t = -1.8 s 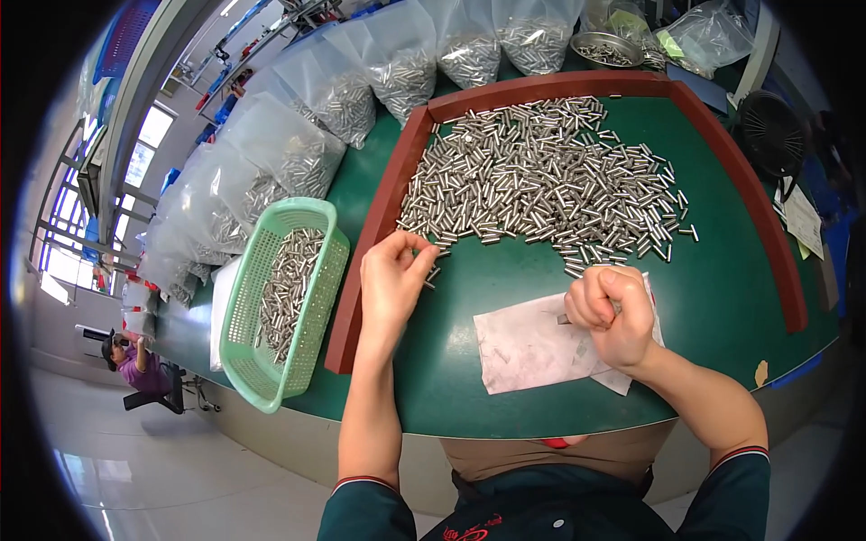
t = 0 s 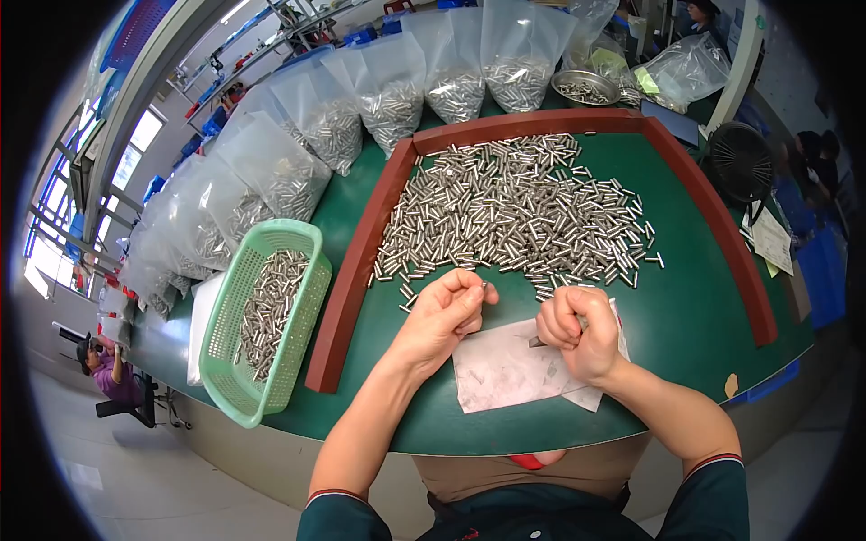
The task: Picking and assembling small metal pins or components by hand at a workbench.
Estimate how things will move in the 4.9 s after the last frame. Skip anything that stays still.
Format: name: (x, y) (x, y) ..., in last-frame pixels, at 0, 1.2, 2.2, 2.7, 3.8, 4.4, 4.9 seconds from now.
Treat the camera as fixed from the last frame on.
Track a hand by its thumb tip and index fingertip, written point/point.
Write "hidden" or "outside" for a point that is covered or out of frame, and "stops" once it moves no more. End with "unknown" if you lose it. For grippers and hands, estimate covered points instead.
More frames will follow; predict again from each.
small steel pin: (484, 287) (466, 282) hidden hidden hidden hidden hidden
left hand: (478, 289)/(479, 291) (458, 280)/(474, 275) (436, 278)/(433, 280) (470, 299)/(473, 292) (456, 283)/(474, 286) (445, 286)/(432, 290) (455, 284)/(463, 277)

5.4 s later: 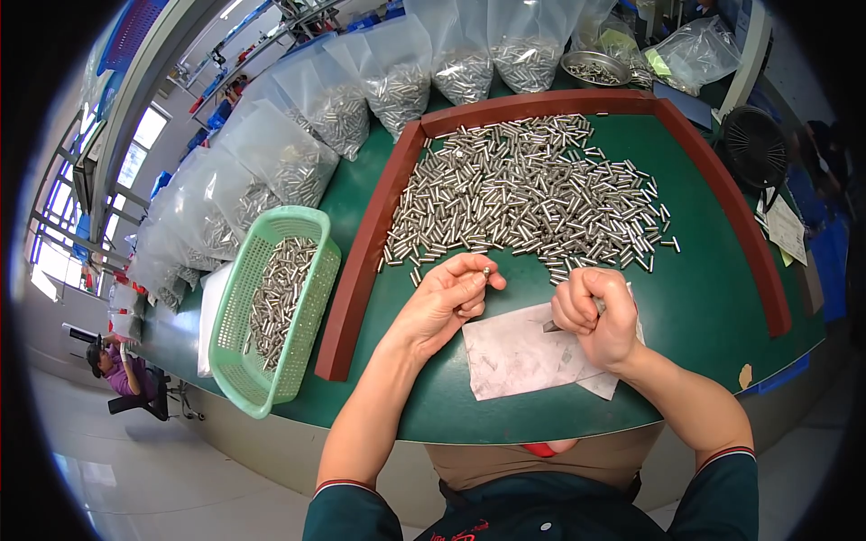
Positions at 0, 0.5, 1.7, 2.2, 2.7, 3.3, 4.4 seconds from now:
small steel pin: (486, 273) hidden (535, 335) (535, 334) (536, 335) (506, 295) hidden
left hand: (480, 274)/(488, 265) (519, 325)/(511, 318) (525, 336)/(519, 339) (523, 337)/(516, 339) (524, 338)/(516, 340) (498, 294)/(499, 301) (409, 280)/(412, 270)
right hand: (582, 276)/(594, 314) (577, 275)/(590, 317) (584, 290)/(594, 331) (588, 279)/(597, 323) (584, 280)/(595, 322) (585, 291)/(596, 334) (591, 281)/(602, 326)

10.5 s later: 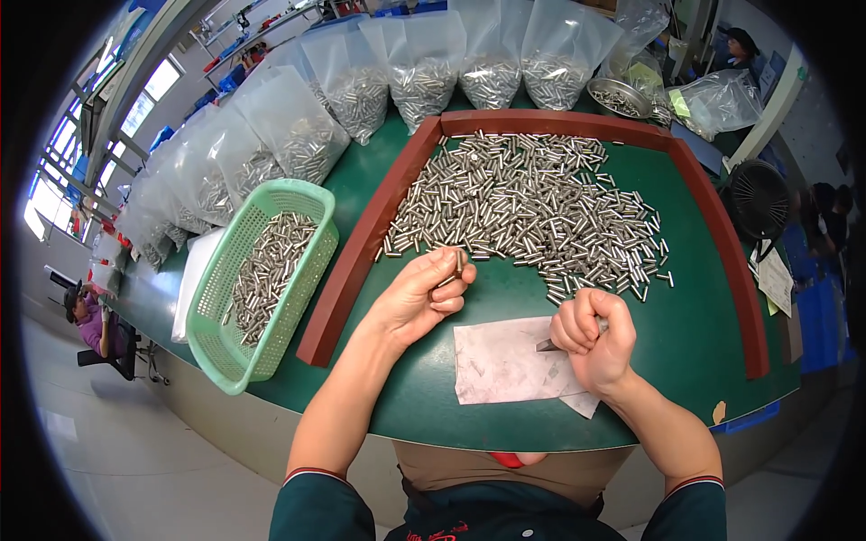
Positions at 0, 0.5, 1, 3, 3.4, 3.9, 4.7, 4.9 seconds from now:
left hand: (450, 253)/(454, 265) (461, 262)/(472, 266) (443, 245)/(458, 262) (515, 347)/(507, 340) stops

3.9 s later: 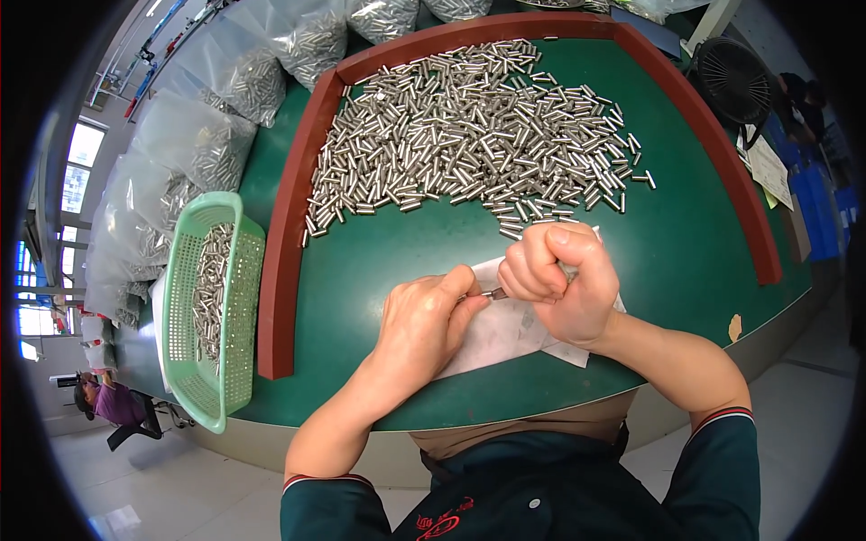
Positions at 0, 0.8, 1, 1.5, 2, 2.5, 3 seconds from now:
small steel pin: (484, 293) (484, 295) (485, 295) (484, 294) (482, 291) (423, 248) hidden
handful of steel pins: hidden hidden hidden hidden hidden (393, 300) (327, 235)
left hand: (478, 300)/(462, 299) (476, 300)/(461, 299) (476, 302)/(461, 299) (479, 303)/(461, 300) (478, 299)/(460, 299) (408, 240)/(422, 245) (350, 206)/(348, 207)
right hand: (546, 232)/(563, 286) (546, 233)/(563, 287) (547, 234)/(563, 288) (540, 242)/(556, 296) (516, 255)/(539, 300) (531, 249)/(552, 294) (538, 244)/(558, 289)

